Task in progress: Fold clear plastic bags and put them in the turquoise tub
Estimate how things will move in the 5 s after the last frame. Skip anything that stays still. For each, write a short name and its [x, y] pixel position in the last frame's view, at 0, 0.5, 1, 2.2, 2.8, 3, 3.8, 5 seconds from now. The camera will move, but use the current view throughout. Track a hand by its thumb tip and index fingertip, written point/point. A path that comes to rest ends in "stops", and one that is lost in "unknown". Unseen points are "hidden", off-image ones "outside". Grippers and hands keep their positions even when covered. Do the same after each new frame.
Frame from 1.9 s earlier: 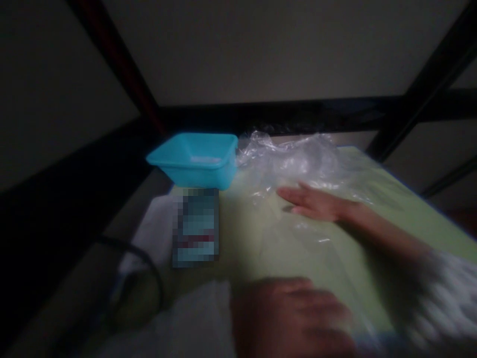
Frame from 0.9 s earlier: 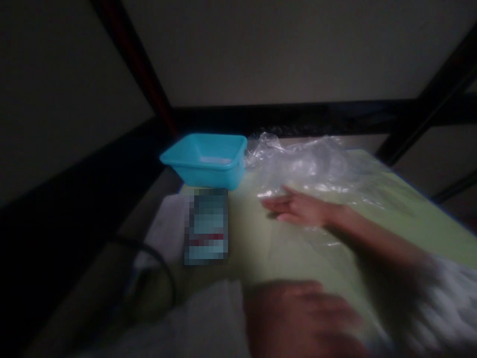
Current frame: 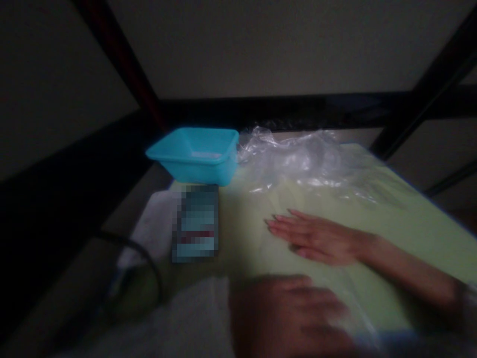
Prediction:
clear plastic bag: [307, 263] [308, 264] [308, 272] [307, 270] [309, 269] [310, 271] [310, 272] [304, 250]
left hand: outside/[349, 345] outside [265, 238]/[272, 227] [258, 247]/[269, 227] [267, 238]/[270, 245] [266, 238]/[270, 245] [268, 234]/[273, 240] [263, 220]/[273, 245]
right hand: [296, 260]/[271, 231] [296, 259]/[271, 230] [296, 259]/[271, 230] [304, 244]/[280, 213] [308, 212]/[298, 218] [309, 218]/[302, 223] [323, 354]/[300, 310] [324, 258]/[313, 277]

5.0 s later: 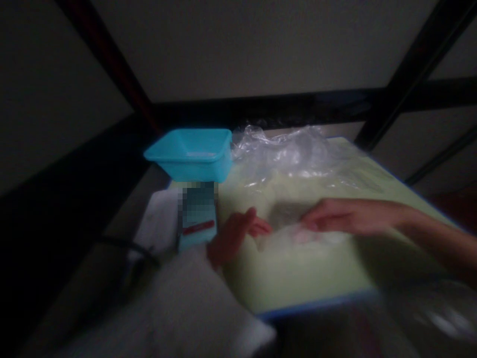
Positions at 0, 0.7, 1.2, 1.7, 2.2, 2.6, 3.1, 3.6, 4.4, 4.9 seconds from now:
clear plastic bag: [294, 231] [290, 205] [287, 205] [288, 211] stops
left hand: [258, 208]/[269, 231] [268, 221]/[262, 229] [270, 216]/[261, 221] [267, 218]/[260, 223] [265, 221]/[256, 212] [264, 221]/[254, 204] [266, 227]/[257, 210] [266, 227]/[257, 210] [259, 231]/[259, 211] [275, 244]/[279, 218]
right hand: [309, 232]/[301, 250] [314, 192]/[296, 186] [317, 211]/[312, 189] [313, 224]/[306, 194] [314, 220]/[307, 195] [315, 209]/[311, 189] [313, 221]/[304, 191] [314, 219]/[307, 191] [310, 203]/[312, 179] [303, 223]/[290, 199]

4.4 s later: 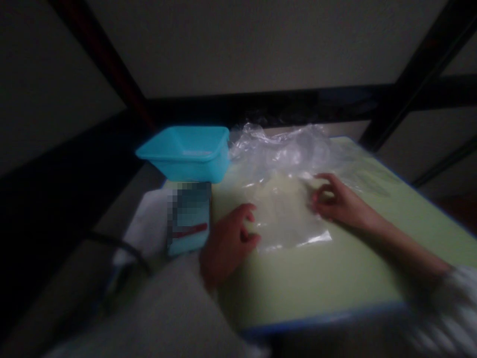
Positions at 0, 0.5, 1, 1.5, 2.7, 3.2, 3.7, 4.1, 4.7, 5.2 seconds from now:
left hand: [255, 236]/[256, 214] [271, 250]/[277, 222] [273, 255]/[278, 224] [275, 259]/[279, 225] [295, 291]/[300, 245] [292, 281]/[295, 237] [294, 284]/[298, 242] [293, 284]/[298, 242] [284, 256]/[292, 223] [298, 209]/[292, 181]
right hand: [310, 207]/[313, 180] [302, 229]/[289, 202] [298, 241]/[285, 204] [306, 232]/[293, 201] [309, 228]/[295, 201] [315, 230]/[293, 211] [321, 198]/[320, 203] [307, 192]/[309, 195] [309, 184]/[311, 188] [302, 194]/[306, 180]

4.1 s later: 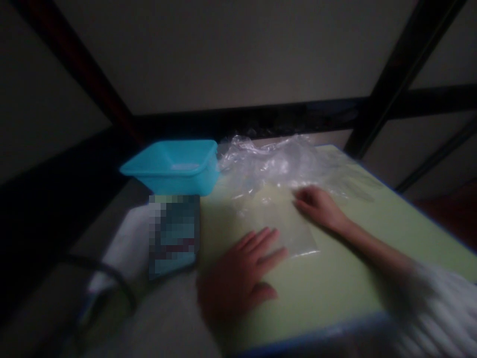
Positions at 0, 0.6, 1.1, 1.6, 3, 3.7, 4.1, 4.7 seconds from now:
clear plastic bag: [276, 224] [277, 221] [280, 223] [284, 225] [282, 227] [283, 227] [283, 226] [287, 229]
left hand: [283, 301]/[288, 255] [273, 271]/[280, 235] [286, 220]/[280, 192] [288, 214]/[285, 216] [289, 214]/[285, 214] [286, 212]/[283, 213] [288, 215]/[286, 211] [289, 226]/[300, 216]
right hand: [295, 201]/[298, 204] [297, 194]/[299, 198] [289, 205]/[292, 191] [304, 219]/[309, 215] [299, 231]/[289, 219] [295, 236]/[296, 195] [298, 234]/[298, 192] [304, 213]/[310, 182]

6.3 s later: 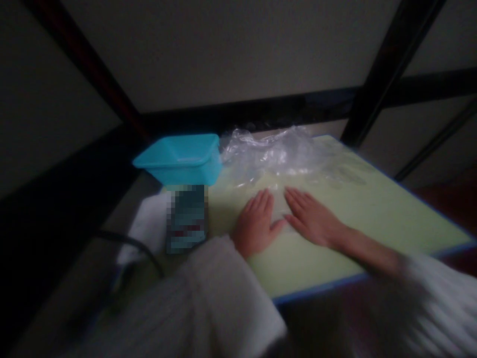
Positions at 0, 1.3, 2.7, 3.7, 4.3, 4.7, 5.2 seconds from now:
clear plastic bag: [279, 211] [279, 211] [287, 208] [281, 219] [279, 226] stops
left hand: [284, 220]/[274, 198] [274, 240]/[273, 211] [260, 222]/[267, 223] [261, 223]/[253, 198] [243, 206]/[244, 186] [246, 213]/[250, 199] [262, 216]/[261, 197]
right hand: [287, 217]/[285, 195] [311, 243]/[295, 219] [321, 218]/[313, 218] [297, 192]/[303, 198] [310, 209]/[315, 209] [290, 227]/[269, 189] [285, 232]/[268, 190]

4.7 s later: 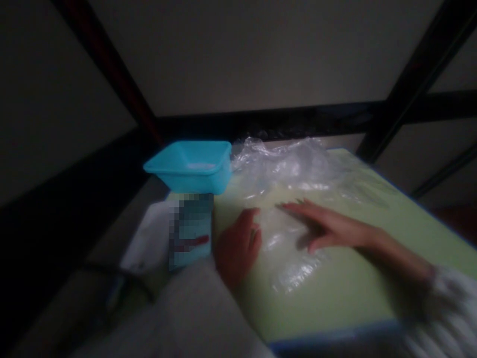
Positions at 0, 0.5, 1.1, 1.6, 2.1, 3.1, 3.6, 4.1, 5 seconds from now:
left hand: [256, 231]/[260, 215] [273, 235]/[273, 214] [289, 254]/[277, 220] [287, 259]/[273, 218] [286, 279]/[277, 225] [258, 230]/[262, 213] [261, 232]/[263, 218] [258, 229]/[261, 216] [258, 231]/[259, 216]
right hand: [304, 252]/[282, 206] [298, 257]/[280, 207] [291, 257]/[278, 210] [295, 248]/[280, 208] [306, 253]/[285, 205] [312, 234]/[311, 238] [307, 234]/[303, 238] [327, 260]/[331, 269] [328, 260]/[337, 274]

